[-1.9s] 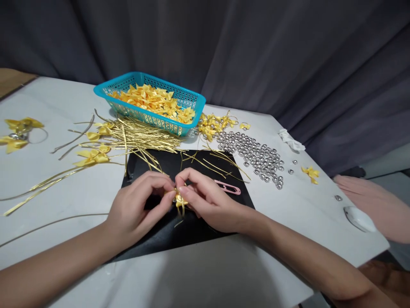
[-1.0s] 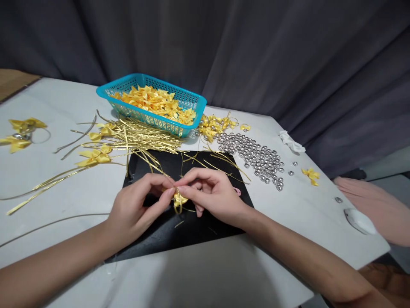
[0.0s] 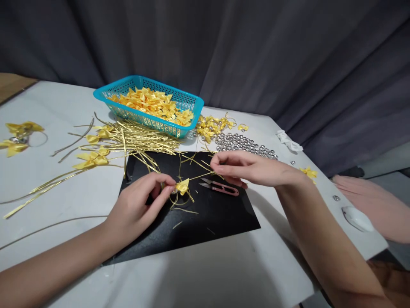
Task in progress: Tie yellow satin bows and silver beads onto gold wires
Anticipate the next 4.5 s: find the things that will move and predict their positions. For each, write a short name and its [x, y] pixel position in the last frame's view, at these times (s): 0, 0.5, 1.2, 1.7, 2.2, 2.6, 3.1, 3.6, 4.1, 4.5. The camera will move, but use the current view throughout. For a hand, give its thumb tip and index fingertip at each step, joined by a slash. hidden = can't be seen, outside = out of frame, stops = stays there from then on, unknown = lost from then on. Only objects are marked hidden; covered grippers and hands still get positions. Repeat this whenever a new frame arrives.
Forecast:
yellow satin bow with silver bead and gold wire: [181, 187] [176, 181] [185, 186] [181, 183] [172, 172] [165, 179] [173, 175] [167, 177] [182, 182] [183, 181]
left hand: [169, 187]/[172, 187] [167, 179]/[170, 176] [174, 198]/[184, 192] [174, 186]/[183, 182] [165, 160]/[145, 185] [163, 167]/[149, 192] [162, 181]/[160, 197] [158, 183]/[142, 203] [167, 200]/[165, 218] [164, 192]/[151, 214]
right hand: [210, 171]/[220, 177] [241, 163]/[230, 165] [261, 129]/[271, 139] [237, 127]/[237, 143] [228, 140]/[230, 150] [210, 164]/[217, 174] [220, 166]/[219, 173] [199, 157]/[211, 165] [182, 170]/[185, 173] [178, 177]/[185, 173]

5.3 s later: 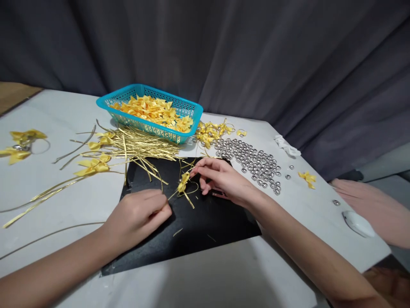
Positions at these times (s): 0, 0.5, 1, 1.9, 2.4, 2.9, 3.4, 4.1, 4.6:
yellow satin bow with silver bead and gold wire: [183, 182] [178, 186] [175, 185] [179, 187] [176, 192] [177, 193] [173, 195] [172, 195] [175, 198]
left hand: [167, 201]/[154, 223] [173, 184]/[175, 175] [172, 183]/[171, 188] [174, 188]/[172, 197] [178, 194]/[176, 202] [176, 194]/[170, 206] stops
right hand: [195, 168]/[194, 173] [193, 170]/[193, 170] [182, 183]/[181, 168] [191, 172]/[194, 178] [184, 193]/[179, 195] [183, 184]/[186, 189] [181, 193]/[177, 198] [180, 201]/[176, 200] [180, 190]/[180, 197]

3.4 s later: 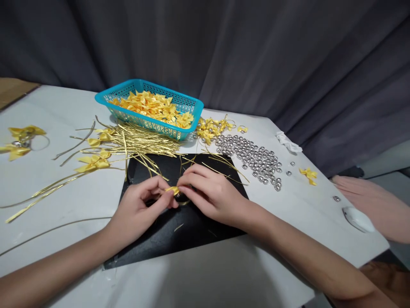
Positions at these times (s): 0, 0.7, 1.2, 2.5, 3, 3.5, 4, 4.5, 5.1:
right hand: [182, 188]/[178, 194] [180, 197]/[177, 196] [181, 186]/[181, 193] [175, 187]/[182, 195] [177, 187]/[183, 186] [177, 189]/[184, 182] [189, 170]/[194, 175] [193, 164]/[199, 170] [191, 184]/[193, 192]

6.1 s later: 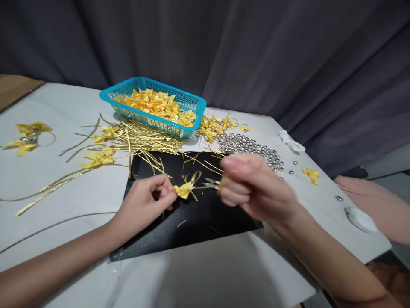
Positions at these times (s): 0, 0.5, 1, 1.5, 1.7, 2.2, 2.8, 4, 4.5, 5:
yellow satin bow with silver bead and gold wire: [183, 190] [182, 186] [181, 185] [181, 185] [179, 182] [163, 161] [164, 165] [175, 170] [173, 179] [174, 182]
left hand: [175, 194]/[169, 204] [173, 189]/[166, 197] [173, 188]/[168, 197] [174, 188]/[168, 196] [171, 185]/[165, 193] [149, 163]/[149, 172] [151, 165]/[150, 175] [165, 173]/[158, 180] [166, 172]/[161, 181] [170, 174]/[163, 183]
right hand: [219, 165]/[249, 182] [316, 82]/[331, 116] [196, 199]/[201, 191] [208, 171]/[215, 179] [223, 169]/[227, 172] [243, 177]/[245, 181] [237, 170]/[238, 170] [236, 153]/[242, 151] [222, 168]/[222, 172] [181, 177]/[170, 174]

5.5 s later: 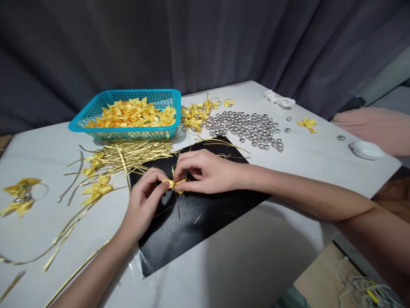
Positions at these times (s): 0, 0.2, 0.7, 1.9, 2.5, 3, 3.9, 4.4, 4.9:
yellow satin bow with silver bead and gold wire: [174, 185] [172, 184] [172, 181] [175, 173] [173, 181] [172, 181] [175, 182] [173, 179] [171, 176]
right hand: [177, 187]/[180, 186] [177, 184]/[180, 182] [180, 181]/[183, 182] [184, 174]/[180, 177] [183, 176]/[179, 180] [180, 179]/[179, 180] [181, 181]/[181, 183] [182, 178]/[181, 180] [180, 179]/[177, 180]

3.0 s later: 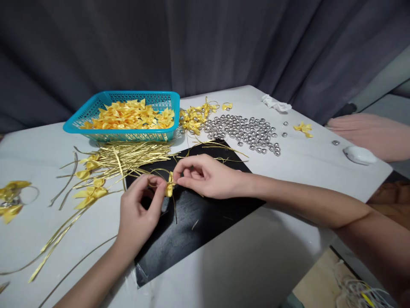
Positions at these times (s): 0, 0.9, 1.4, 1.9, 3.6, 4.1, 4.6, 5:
yellow satin bow with silver bead and gold wire: [170, 185] [172, 186] [170, 183] [168, 180] hidden [205, 193] [204, 191] [205, 195]

